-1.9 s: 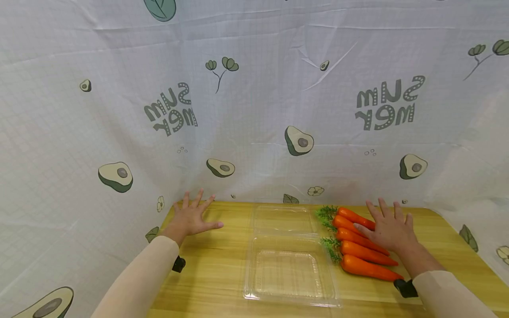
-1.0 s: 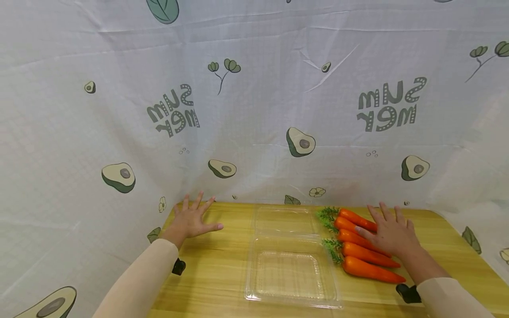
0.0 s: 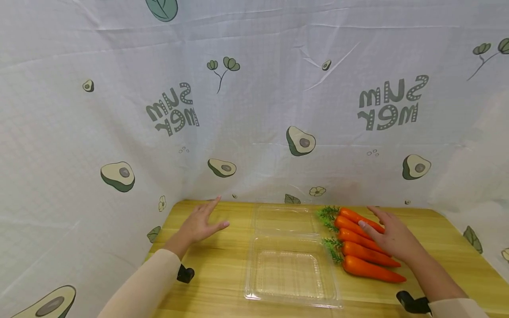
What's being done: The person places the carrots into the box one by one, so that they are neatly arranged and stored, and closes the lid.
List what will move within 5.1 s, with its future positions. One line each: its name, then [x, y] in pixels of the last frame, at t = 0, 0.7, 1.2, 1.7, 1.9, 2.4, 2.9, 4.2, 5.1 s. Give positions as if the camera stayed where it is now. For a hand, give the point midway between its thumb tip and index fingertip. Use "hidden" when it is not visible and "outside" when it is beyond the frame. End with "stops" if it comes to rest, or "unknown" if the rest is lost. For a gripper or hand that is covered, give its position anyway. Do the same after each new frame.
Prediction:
orange carrot with green top: [371, 270] [371, 270] [371, 270] [371, 270] [371, 270] [369, 268] [366, 270] [376, 266] [372, 254]
left hand: [233, 211] [239, 212] [244, 216] [256, 225] [260, 226] [266, 229] stops
right hand: [375, 218] [376, 221] [374, 232] [372, 249] [373, 254] [366, 265] [362, 268] [377, 265] [376, 252]

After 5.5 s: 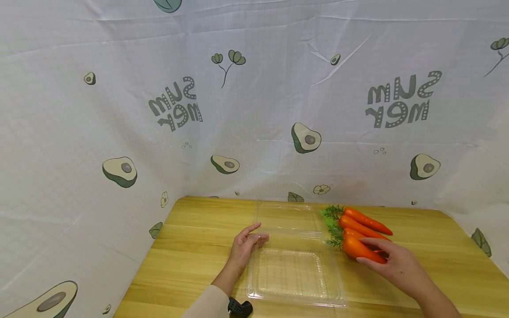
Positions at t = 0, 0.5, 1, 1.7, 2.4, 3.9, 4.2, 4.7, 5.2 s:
orange carrot with green top: [367, 254] [354, 249] [342, 246] [324, 249] [307, 258] [295, 287] stops
right hand: [369, 252] [356, 249] [344, 247] [324, 249] [308, 259] [292, 290] [293, 286] [304, 266] [328, 246]

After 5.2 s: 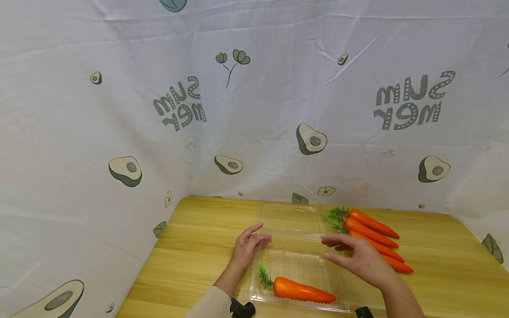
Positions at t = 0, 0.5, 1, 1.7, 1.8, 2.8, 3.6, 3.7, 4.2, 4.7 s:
orange carrot with green top: [388, 262] [388, 262] [388, 262] [372, 256] [372, 256] [373, 258] [365, 251] [363, 249] [342, 246] [325, 246]
right hand: [332, 250] [354, 240] [375, 239] [380, 250] [380, 251] [379, 258] [374, 249] [371, 249] [350, 247] [334, 248]

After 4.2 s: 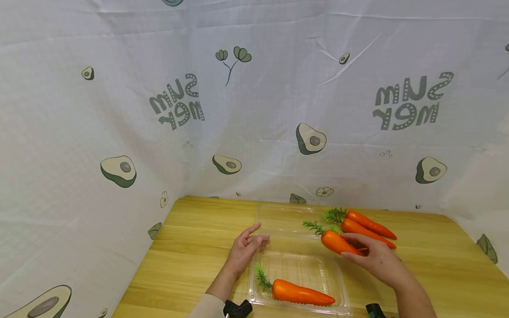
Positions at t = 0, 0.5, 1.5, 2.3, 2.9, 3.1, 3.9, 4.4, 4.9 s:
orange carrot with green top: [344, 247] [327, 247] [306, 257] [308, 268] [302, 275] stops
right hand: [349, 248] [333, 249] [311, 258] [311, 268] [308, 275] [306, 276] [305, 283] [317, 261] [349, 242]

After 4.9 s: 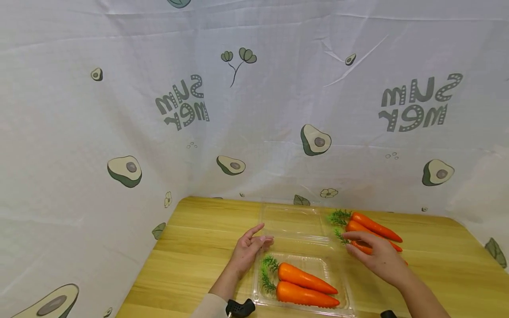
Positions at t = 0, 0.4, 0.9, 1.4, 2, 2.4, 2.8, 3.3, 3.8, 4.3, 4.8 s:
orange carrot with green top: [366, 249] [366, 249] [374, 251] [374, 253] [372, 247] [364, 242] [354, 241] [341, 242] [329, 244] [320, 248] [307, 254]
right hand: [354, 244] [368, 244] [383, 250] [384, 255] [385, 252] [379, 247] [367, 249] [354, 250] [343, 253] [333, 255] [320, 260]

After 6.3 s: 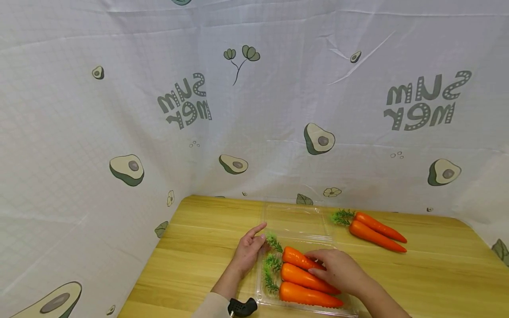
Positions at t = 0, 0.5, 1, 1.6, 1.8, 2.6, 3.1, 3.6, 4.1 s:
right hand: [316, 269] [315, 266] [335, 248] [365, 236] [371, 235] [379, 233] [379, 238] [381, 233] [385, 230]

